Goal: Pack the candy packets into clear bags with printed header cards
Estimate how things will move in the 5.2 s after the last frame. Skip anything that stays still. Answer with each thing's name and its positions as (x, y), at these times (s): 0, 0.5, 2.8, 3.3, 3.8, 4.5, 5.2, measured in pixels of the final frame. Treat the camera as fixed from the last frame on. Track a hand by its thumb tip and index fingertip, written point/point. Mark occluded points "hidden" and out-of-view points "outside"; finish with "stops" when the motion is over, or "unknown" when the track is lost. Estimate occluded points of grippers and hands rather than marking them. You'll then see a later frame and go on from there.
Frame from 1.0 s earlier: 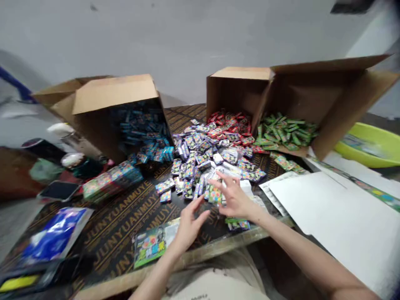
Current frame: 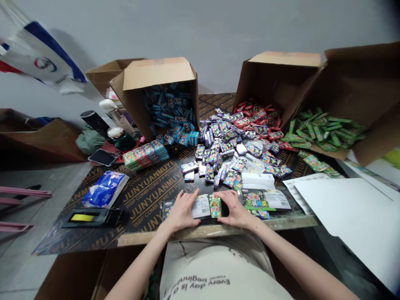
clear bag with printed card: (186, 208) (215, 197) hidden (211, 203) (219, 202) (220, 202) (196, 203)
bunch of green candy packets: (215, 207) (214, 174) hidden hidden hidden hidden hidden
left hand: (199, 222)/(201, 190) (206, 183)/(205, 177) unknown
right hand: (221, 218)/(214, 195) (223, 167)/(224, 164) unknown

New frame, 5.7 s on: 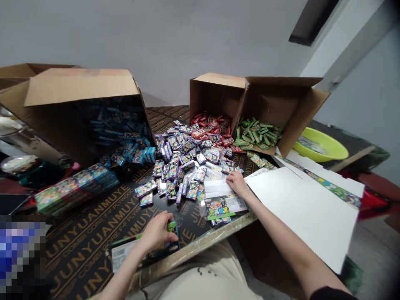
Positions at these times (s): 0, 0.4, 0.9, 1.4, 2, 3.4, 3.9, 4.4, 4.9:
clear bag with printed card: (144, 247) (168, 213) (165, 230) (159, 236) (157, 242) hidden (70, 175) stops
left hand: (175, 234)/(172, 225) (154, 205)/(155, 197) (162, 214)/(161, 215) (159, 221)/(157, 218) (161, 251)/(174, 225) unknown
right hand: (228, 181)/(227, 182) (229, 180)/(227, 181) (171, 195)/(176, 197) (152, 212)/(162, 212) (160, 213)/(165, 199) (177, 244)/(173, 247) (202, 194)/(199, 191) (214, 177)/(215, 173) (206, 176)/(210, 168)

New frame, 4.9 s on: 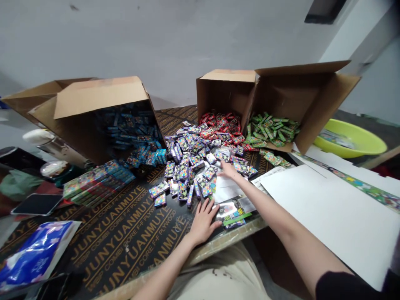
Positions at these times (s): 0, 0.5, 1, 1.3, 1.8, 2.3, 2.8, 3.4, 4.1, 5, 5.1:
clear bag with printed card: (236, 208) (236, 208) (236, 208) (232, 142) (196, 159) (170, 224) (168, 239) (175, 235) (184, 226) (185, 233) (185, 234)
left hand: (222, 222)/(221, 205) (223, 223)/(222, 207) (225, 225)/(223, 208) (211, 212)/(214, 203) (158, 197)/(167, 190) (169, 221)/(185, 209) (172, 239)/(181, 219) (168, 223)/(174, 230) (178, 219)/(184, 213) (178, 216)/(178, 217) (178, 220)/(180, 219)
right hand: (217, 176)/(221, 167) (211, 182)/(217, 171) (219, 160)/(222, 162) (243, 131)/(242, 130) (212, 134)/(214, 137) (184, 193)/(190, 181) (180, 233)/(170, 216) (176, 214)/(174, 210) (189, 195)/(186, 198) (186, 212)/(183, 214) (189, 214)/(184, 215)

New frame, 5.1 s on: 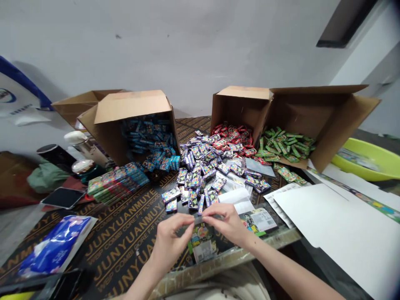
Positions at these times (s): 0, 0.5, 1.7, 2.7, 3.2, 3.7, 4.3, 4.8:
clear bag with printed card: (202, 240) (182, 234) (154, 236) (169, 243) (171, 246) (166, 246) stops
bunch of blue candy packets: hidden hidden (189, 223) (201, 229) (197, 229) hidden hidden hidden
bunch of purple candy packets: hidden hidden hidden hidden (213, 198) (210, 222) (205, 233) (200, 229)
left hand: (195, 226)/(197, 225) (158, 218)/(159, 215) unknown
right hand: (206, 221)/(202, 221) (202, 230)/(196, 218) (195, 242)/(192, 206) (207, 247)/(205, 216) (220, 208)/(207, 189) (212, 234)/(206, 208) (208, 245)/(202, 222) (205, 240)/(199, 216)

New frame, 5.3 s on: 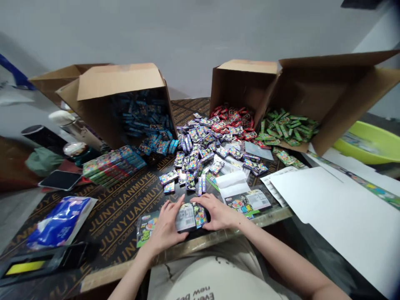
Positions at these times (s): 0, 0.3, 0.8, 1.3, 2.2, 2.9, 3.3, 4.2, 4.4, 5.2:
clear bag with printed card: (168, 223) (169, 216) (174, 212) (171, 223) (171, 223) (181, 216) (182, 219) stops
bunch of purple candy packets: (199, 215) (200, 203) hidden hidden hidden hidden hidden hidden hidden hidden
bunch of green candy packets: hidden hidden hidden hidden (286, 157) (286, 157) (288, 152) (246, 154) (213, 191) (208, 201)
left hand: (183, 229)/(184, 197) (185, 222)/(180, 191) (189, 218)/(178, 186) (188, 239)/(198, 213) (191, 232)/(188, 201) (188, 221)/(185, 193) (189, 223)/(194, 204) (192, 226)/(196, 205) (199, 208)/(198, 198) (189, 235)/(189, 203)
right hand: (205, 226)/(193, 199) (201, 220)/(199, 188) (202, 212)/(198, 191) (212, 125)/(221, 113) (211, 221)/(207, 192) (206, 223)/(203, 202) (278, 157)/(294, 150) (245, 151)/(244, 151) (214, 190)/(208, 178) (212, 214)/(206, 191)

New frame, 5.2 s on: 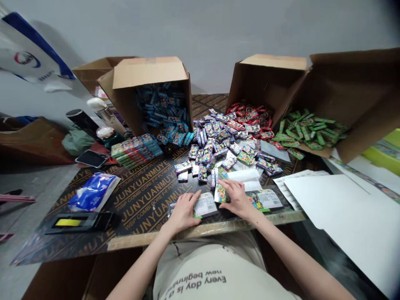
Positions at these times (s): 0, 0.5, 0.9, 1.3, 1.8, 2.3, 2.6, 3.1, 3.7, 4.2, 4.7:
clear bag with printed card: (194, 207) (195, 207) (210, 198) (215, 199) (218, 201) (219, 200) (209, 194) (199, 193) stops
bunch of green candy packets: (221, 191) (219, 202) (209, 178) (214, 180) hidden hidden hidden hidden hidden hidden hidden
white sticker sheet: (245, 179) (245, 179) (245, 179) (245, 179) (245, 179) (245, 179) (245, 180) (254, 196) (254, 203) (257, 199) (250, 206)
left hand: (199, 220)/(201, 192) (197, 217)/(197, 187) (206, 187)/(205, 181) (206, 181)/(209, 177) (214, 183)/(211, 180) (212, 187)/(212, 189) (207, 178)/(206, 175) (241, 187)/(232, 180) (247, 194)/(243, 188) (246, 184)/(242, 192) (244, 193)/(238, 195)
right hand: (223, 204)/(219, 182) (221, 216)/(217, 186) (223, 174)/(226, 166) (224, 178)/(224, 167) (223, 181)/(222, 179) (233, 180)/(229, 176) (255, 166)/(257, 163) (268, 203)/(265, 184) (265, 196)/(260, 188) (274, 187)/(273, 189) (267, 190)/(264, 189)

